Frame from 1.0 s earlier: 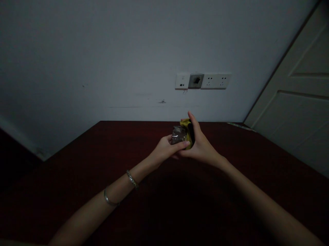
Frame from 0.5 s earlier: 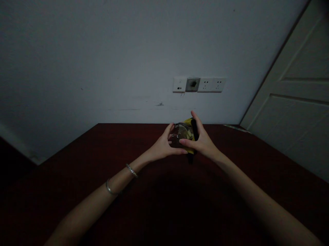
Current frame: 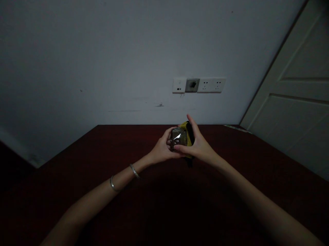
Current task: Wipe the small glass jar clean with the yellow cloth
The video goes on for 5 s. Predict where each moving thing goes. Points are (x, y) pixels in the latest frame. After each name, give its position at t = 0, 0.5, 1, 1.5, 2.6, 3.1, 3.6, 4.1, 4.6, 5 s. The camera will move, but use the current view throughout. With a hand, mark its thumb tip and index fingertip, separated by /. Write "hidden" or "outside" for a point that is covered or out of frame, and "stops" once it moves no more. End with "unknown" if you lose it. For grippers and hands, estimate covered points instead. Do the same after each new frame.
small clear glass jar: (179, 139) (176, 140) (175, 140) (174, 138) (175, 140) (176, 140) (176, 143) (178, 144) (175, 143) (180, 147)
yellow cloth with black trim: (189, 136) (191, 143) (194, 137) (193, 135) (200, 141) (197, 139) (200, 142) (196, 139) (198, 142) (195, 139)
left hand: (185, 157)/(179, 128) (184, 157)/(174, 132) (185, 155)/(174, 135) (184, 151)/(173, 134) (186, 153)/(175, 136) (187, 155)/(177, 136) (187, 158)/(177, 137) (189, 160)/(179, 138) (186, 158)/(176, 137) (192, 163)/(181, 139)
right hand: (175, 147)/(188, 115) (183, 131)/(182, 119) (185, 132)/(179, 122) (190, 131)/(184, 120) (192, 137)/(188, 128) (190, 135)/(185, 128) (193, 145)/(186, 137) (189, 138)/(183, 130) (192, 146)/(183, 139) (190, 141)/(181, 134)

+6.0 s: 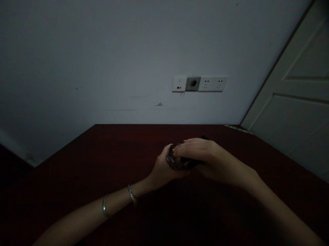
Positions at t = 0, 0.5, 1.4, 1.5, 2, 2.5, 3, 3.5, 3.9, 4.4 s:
small clear glass jar: (176, 157) (175, 150) (173, 148) (175, 150) (172, 144) (174, 151) (174, 148) (173, 149) (174, 147) (183, 140)
yellow cloth with black trim: (191, 163) (199, 146) (199, 150) (197, 148) (194, 166) (190, 155) (201, 147) (190, 147) (186, 145) (193, 141)
left hand: (189, 174)/(178, 146) (185, 165)/(175, 146) (185, 164)/(174, 144) (186, 167)/(176, 144) (181, 158)/(173, 142) (188, 165)/(177, 142) (185, 165)/(178, 147) (183, 164)/(181, 150) (183, 155)/(182, 150) (185, 167)/(179, 138)
right hand: (192, 160)/(173, 160) (201, 148)/(185, 139) (199, 148)/(181, 140) (197, 148)/(181, 139) (195, 161)/(172, 158) (193, 152)/(174, 147) (200, 143)/(185, 134) (185, 170)/(177, 131) (177, 164)/(175, 125) (182, 147)/(188, 117)

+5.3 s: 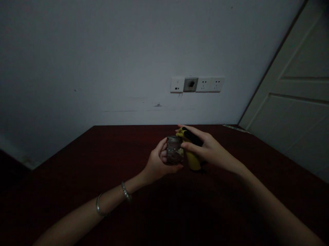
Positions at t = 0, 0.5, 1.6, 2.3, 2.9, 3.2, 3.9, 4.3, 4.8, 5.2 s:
small clear glass jar: (175, 150) (172, 149) (172, 152) (170, 153) (175, 158) (174, 157) (172, 151) (172, 149) (169, 142) (169, 143)
yellow cloth with black trim: (191, 148) (195, 148) (194, 146) (185, 154) (181, 152) (180, 154) (192, 144) (184, 153) (189, 144) (193, 153)
left hand: (183, 170)/(171, 139) (181, 165)/(170, 139) (181, 169)/(167, 140) (182, 167)/(171, 140) (184, 172)/(178, 146) (185, 169)/(177, 145) (183, 166)/(168, 139) (180, 162)/(169, 139) (177, 153)/(169, 138) (177, 155)/(169, 140)
right hand: (180, 145)/(176, 127) (186, 142)/(176, 133) (194, 142)/(179, 134) (190, 154)/(174, 155) (185, 154)/(169, 149) (185, 155)/(169, 151) (192, 141)/(178, 134) (186, 153)/(167, 148) (190, 141)/(177, 130) (192, 149)/(176, 144)

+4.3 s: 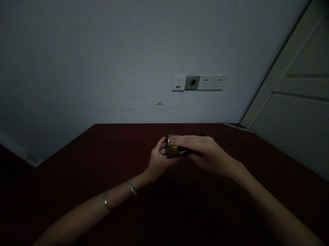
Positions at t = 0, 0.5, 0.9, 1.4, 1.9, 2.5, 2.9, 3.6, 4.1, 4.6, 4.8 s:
small clear glass jar: (173, 147) (170, 140) (170, 141) (169, 146) (174, 144) (176, 146) (174, 138) (166, 143) (170, 148) (175, 153) (175, 153)
yellow cloth with black trim: (185, 151) (191, 143) (194, 151) (178, 155) (199, 137) (192, 141) (198, 137) (203, 135) (205, 137) (201, 146) (200, 147)
left hand: (182, 160)/(170, 137) (178, 151)/(171, 137) (178, 153)/(170, 138) (183, 157)/(173, 138) (181, 159)/(173, 139) (175, 152)/(180, 148) (163, 128)/(181, 139) (156, 127)/(181, 146) (160, 130)/(186, 152) (165, 137)/(188, 156) (165, 136)/(188, 156)
right hand: (187, 151)/(169, 146) (192, 139)/(178, 128) (193, 147)/(177, 142) (182, 152)/(165, 149) (200, 132)/(189, 122) (189, 133)/(184, 125) (199, 124)/(197, 116) (204, 121)/(203, 113) (205, 132)/(194, 119) (194, 135)/(186, 126) (191, 138)/(184, 129)

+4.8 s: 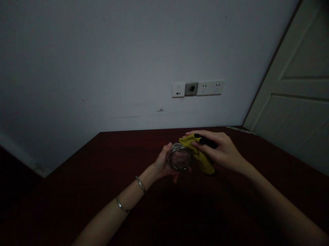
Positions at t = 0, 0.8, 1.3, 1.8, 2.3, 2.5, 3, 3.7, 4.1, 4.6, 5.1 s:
small clear glass jar: (179, 157) (179, 156) (178, 155) (176, 153) (174, 149) (174, 149) (172, 147) (170, 147) (170, 144) stops
yellow cloth with black trim: (200, 151) (193, 149) (197, 151) (200, 154) (199, 153) (199, 154) (200, 156) (196, 156) (196, 155) (194, 155) (192, 156)
left hand: (170, 142)/(191, 160) (171, 141)/(190, 156) (169, 140)/(191, 157) (165, 138)/(187, 155) (164, 137)/(186, 151) (163, 136)/(185, 151) (162, 136)/(182, 146) (159, 136)/(180, 145) (160, 135)/(182, 144) (160, 135)/(178, 144) (159, 135)/(179, 141)
right hand: (193, 143)/(186, 135) (193, 149)/(179, 142) (199, 150)/(181, 144) (191, 148)/(184, 141) (188, 144)/(185, 139) (189, 144)/(186, 139) (187, 146)/(184, 141) (185, 147)/(183, 140) (188, 146)/(185, 138) (191, 151)/(181, 142) (190, 155)/(177, 149)

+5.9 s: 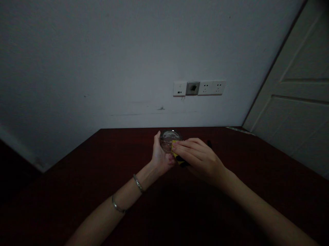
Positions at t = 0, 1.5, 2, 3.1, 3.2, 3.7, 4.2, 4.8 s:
small clear glass jar: (170, 141) (175, 139) (175, 140) (176, 154) (175, 153) (169, 149) (179, 161) (177, 157)
yellow cloth with black trim: (179, 158) (179, 162) (181, 164) (200, 159) (199, 158) (197, 156) (202, 152) (201, 156)
left hand: (160, 133)/(175, 142) (166, 134)/(186, 145) (167, 142)/(183, 144) (167, 142)/(186, 146) (165, 141)/(185, 148) (157, 135)/(180, 151) (177, 153)/(186, 164) (175, 152)/(187, 156)
right hand: (183, 156)/(169, 152) (182, 161)/(171, 155) (181, 161)/(171, 156) (187, 153)/(184, 145) (186, 151)/(184, 144) (185, 148)/(182, 141) (193, 144)/(190, 138) (195, 156)/(185, 152)

